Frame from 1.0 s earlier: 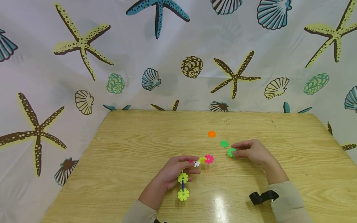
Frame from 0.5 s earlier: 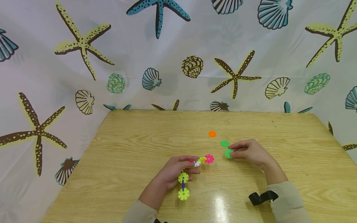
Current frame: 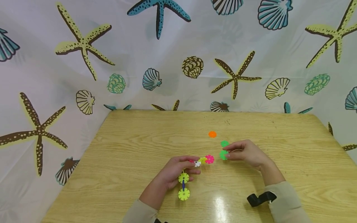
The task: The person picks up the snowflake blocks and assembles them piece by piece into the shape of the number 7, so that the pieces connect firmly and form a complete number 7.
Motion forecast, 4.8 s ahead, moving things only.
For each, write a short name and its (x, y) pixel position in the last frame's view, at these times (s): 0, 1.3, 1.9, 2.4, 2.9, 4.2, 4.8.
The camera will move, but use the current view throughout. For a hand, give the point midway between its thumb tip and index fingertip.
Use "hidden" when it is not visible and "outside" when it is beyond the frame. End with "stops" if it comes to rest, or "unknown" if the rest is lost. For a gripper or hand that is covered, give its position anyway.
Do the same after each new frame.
multicolored snowflake block assembly: (191, 164) (191, 164) (188, 161) (188, 161) (191, 162) (188, 172) (187, 172)
green snowflake block: (224, 155) (217, 158) (211, 156) (207, 154) (215, 151) (210, 157) (210, 157)
right hand: (211, 149) (204, 153) (199, 152) (196, 152) (202, 144) (202, 149) (211, 148)

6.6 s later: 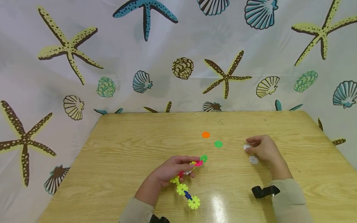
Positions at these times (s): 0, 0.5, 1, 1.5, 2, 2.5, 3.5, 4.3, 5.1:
white snowflake block: (247, 147) (248, 146) (248, 146) (243, 145) (238, 144) (230, 145) (216, 150) (210, 154) (209, 154)
right hand: (229, 143) (230, 144) (230, 143) (228, 140) (224, 139) (217, 140) (205, 144) (200, 147) (197, 147)

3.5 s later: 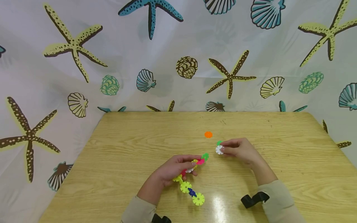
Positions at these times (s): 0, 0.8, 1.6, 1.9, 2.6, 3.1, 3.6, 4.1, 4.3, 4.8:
white snowflake block: (220, 150) (214, 153) (212, 154) (211, 153) (209, 152) (205, 152) (204, 153) stops
right hand: (208, 144) (203, 147) (199, 147) (198, 147) (197, 146) (194, 146) (195, 144) (197, 143) (198, 142) (204, 139)

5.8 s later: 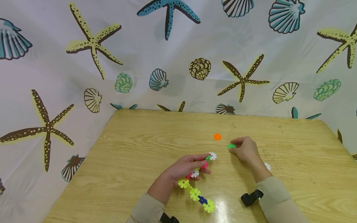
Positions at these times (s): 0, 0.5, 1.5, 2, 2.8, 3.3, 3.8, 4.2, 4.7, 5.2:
green snowflake block: (231, 146) (234, 147) (228, 147) (223, 149) (219, 151) stops
right hand: (216, 143) (217, 142) (214, 140) (210, 143) (207, 145) (208, 145) (206, 148) stops

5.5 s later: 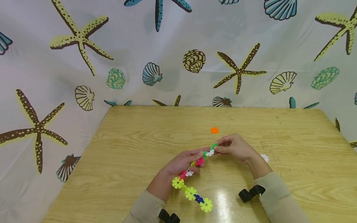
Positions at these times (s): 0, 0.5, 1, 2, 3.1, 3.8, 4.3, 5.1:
right hand: (201, 145) (199, 140) (199, 137) (203, 129) (201, 129) (202, 127) (203, 128) (201, 130)

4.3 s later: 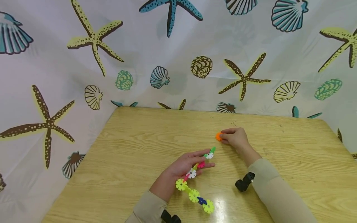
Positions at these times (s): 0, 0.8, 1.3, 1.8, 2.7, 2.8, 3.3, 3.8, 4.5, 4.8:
multicolored snowflake block assembly: (186, 177) (187, 177) (187, 177) (186, 177) (189, 180) (188, 180) (187, 180) (190, 184) (189, 183) (188, 182)
green snowflake block: (205, 157) (205, 157) (205, 156) (205, 156) (207, 159) (208, 159) (209, 158) (211, 161) (209, 160) (208, 159)
white snowflake block: (209, 155) (209, 155) (209, 155) (209, 155) (212, 158) (212, 158) (213, 157) (216, 160) (214, 158) (213, 158)
green snowflake block: (213, 150) (213, 149) (213, 150) (213, 149) (216, 152) (216, 152) (216, 151) (219, 155) (217, 153) (215, 153)
orange snowflake block: (219, 136) (217, 141) (217, 143) (217, 145) (219, 149) (219, 149) (219, 148) (222, 152) (221, 150) (220, 149)
left hand: (197, 149) (197, 149) (196, 149) (197, 149) (200, 150) (199, 151) (200, 149) (204, 153) (202, 151) (200, 151)
right hand: (207, 132) (205, 134) (205, 137) (206, 138) (208, 142) (208, 143) (208, 142) (210, 145) (218, 147) (225, 147)

